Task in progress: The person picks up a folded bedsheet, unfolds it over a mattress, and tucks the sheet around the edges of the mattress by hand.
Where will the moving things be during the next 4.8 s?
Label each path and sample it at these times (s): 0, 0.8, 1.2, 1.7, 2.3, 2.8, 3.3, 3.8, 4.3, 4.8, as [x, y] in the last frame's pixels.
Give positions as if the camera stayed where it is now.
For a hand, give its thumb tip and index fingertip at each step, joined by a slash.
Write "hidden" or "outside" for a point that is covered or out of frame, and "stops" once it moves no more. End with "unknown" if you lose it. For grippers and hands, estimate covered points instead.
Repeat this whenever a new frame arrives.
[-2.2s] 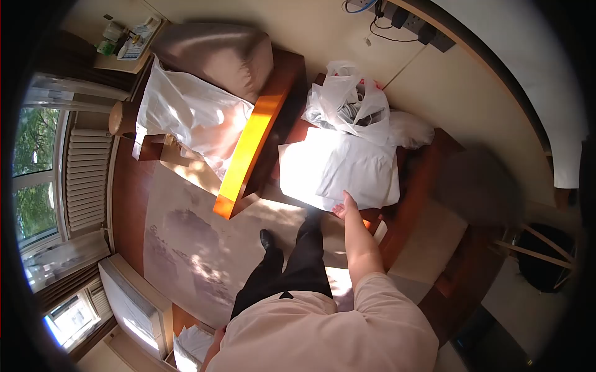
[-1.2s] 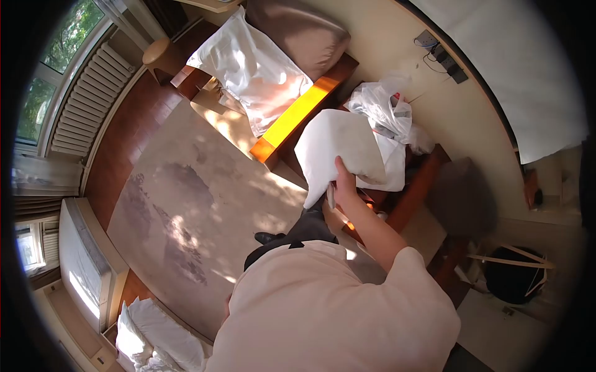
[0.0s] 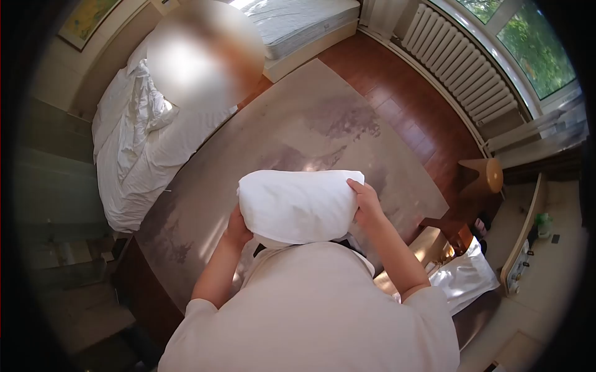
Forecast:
white bedsheet: [300, 205] [265, 44] outside outside outside outside outside outside outside outside
left hand: [247, 198]/[265, 192] [256, 31]/[264, 35] [246, 1]/[252, 5] outside outside outside outside outside outside outside
right hand: [349, 180]/[344, 179] [278, 32]/[279, 42] outside outside outside outside outside outside outside outside

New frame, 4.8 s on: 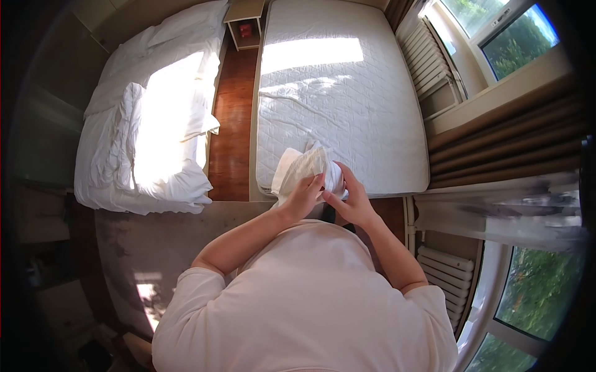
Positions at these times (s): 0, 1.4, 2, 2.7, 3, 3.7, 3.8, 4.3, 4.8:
white bedsheet: [305, 167] [318, 79] [315, 125] [351, 131] [360, 101] [412, 99] [413, 102] [348, 189] [349, 174]
right hand: [329, 192]/[336, 163] [551, 138]/[548, 134] [513, 142]/[510, 139] [505, 141]/[504, 135] [516, 146]/[514, 142] unknown

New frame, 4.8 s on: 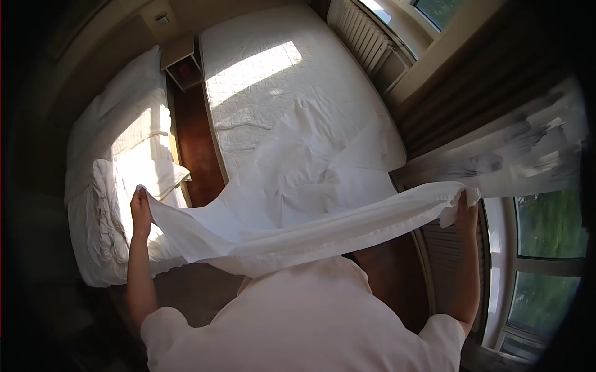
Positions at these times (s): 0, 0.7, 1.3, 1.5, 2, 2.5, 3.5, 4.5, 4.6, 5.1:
white bedsheet: [307, 195] [322, 160] outside outside [375, 5] [310, 175] [330, 133] [271, 137] [271, 141] [287, 145]
left hand: [142, 189]/[148, 196] [236, 229]/[230, 229] unknown
right hand: [463, 191]/[458, 192] [404, 205]/[409, 200] unknown

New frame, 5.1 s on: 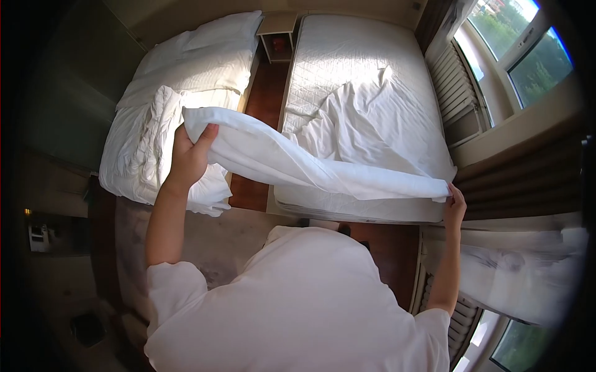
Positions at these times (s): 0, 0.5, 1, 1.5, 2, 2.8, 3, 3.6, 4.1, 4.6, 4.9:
white bedsheet: [345, 153] [344, 147] [317, 155] [306, 164] [303, 172] [339, 140] [353, 132] [390, 142] [379, 132] [462, 97] [458, 120]
left hand: [214, 124]/[219, 120] [280, 167]/[285, 154] [250, 210]/[256, 195] [270, 242]/[265, 197] [264, 229]/[260, 227] [114, 128]/[117, 115] [96, 104]/[103, 91] outside outside [126, 9]/[129, 10] [140, 5]/[139, 5]
right hand: [450, 196]/[451, 183] [332, 201]/[333, 187] [329, 208]/[326, 205] [304, 223]/[299, 218] [319, 216]/[312, 210] [466, 166]/[473, 161] [457, 163]/[461, 158] [419, 182]/[421, 173] [406, 181]/[410, 176] [564, 148]/[571, 141] [542, 162]/[544, 155]

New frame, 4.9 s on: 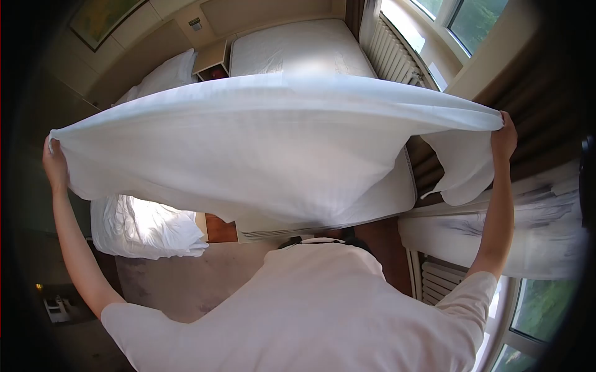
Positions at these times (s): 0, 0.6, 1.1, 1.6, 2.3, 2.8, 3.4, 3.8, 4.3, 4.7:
white bedsheet: [279, 144] [321, 196] [320, 199] [297, 115] [266, 23] [298, 94] [307, 136] [300, 144] [301, 150] [310, 161]
left hand: [54, 137]/[55, 132] [219, 281]/[210, 274] [227, 294]/[222, 288] [156, 122]/[158, 124] [106, 88]/[100, 93] [185, 153]/[185, 151] [216, 208]/[215, 207] [221, 224]/[218, 225] [217, 246]/[215, 243] [225, 227]/[222, 228]
right hand: [500, 119]/[500, 109] [429, 254]/[437, 247] [430, 230]/[436, 223] [430, 52]/[428, 52] [477, 19]/[476, 15] [430, 99]/[429, 96] [424, 161]/[424, 163] [409, 195]/[409, 197] [417, 214]/[418, 215] [414, 217]/[415, 215]

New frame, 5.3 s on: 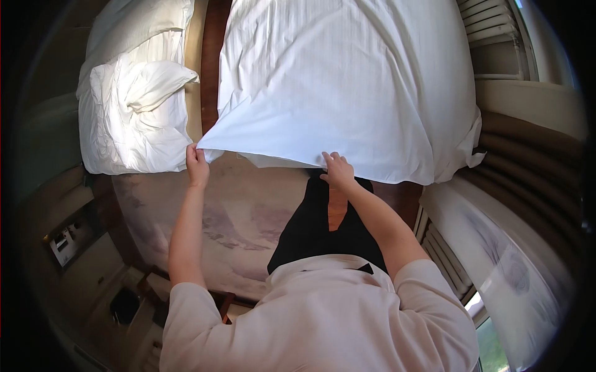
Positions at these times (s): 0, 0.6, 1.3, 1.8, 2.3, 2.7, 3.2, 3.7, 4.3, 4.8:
white bedsheet: [345, 88] [311, 89] [323, 113] [259, 81] [200, 59] [218, 14] outside outside hidden outside
left hand: [199, 147]/[200, 145] [182, 133]/[179, 134] [161, 171]/[164, 165] [152, 157]/[154, 153] [116, 128]/[116, 126] [136, 44]/[140, 46] outside unknown
right hand: [326, 171]/[327, 158] [388, 132]/[387, 127] [435, 150]/[436, 144] [410, 149]/[411, 145] [418, 111]/[421, 112] [390, 53]/[399, 53] outside outside unknown

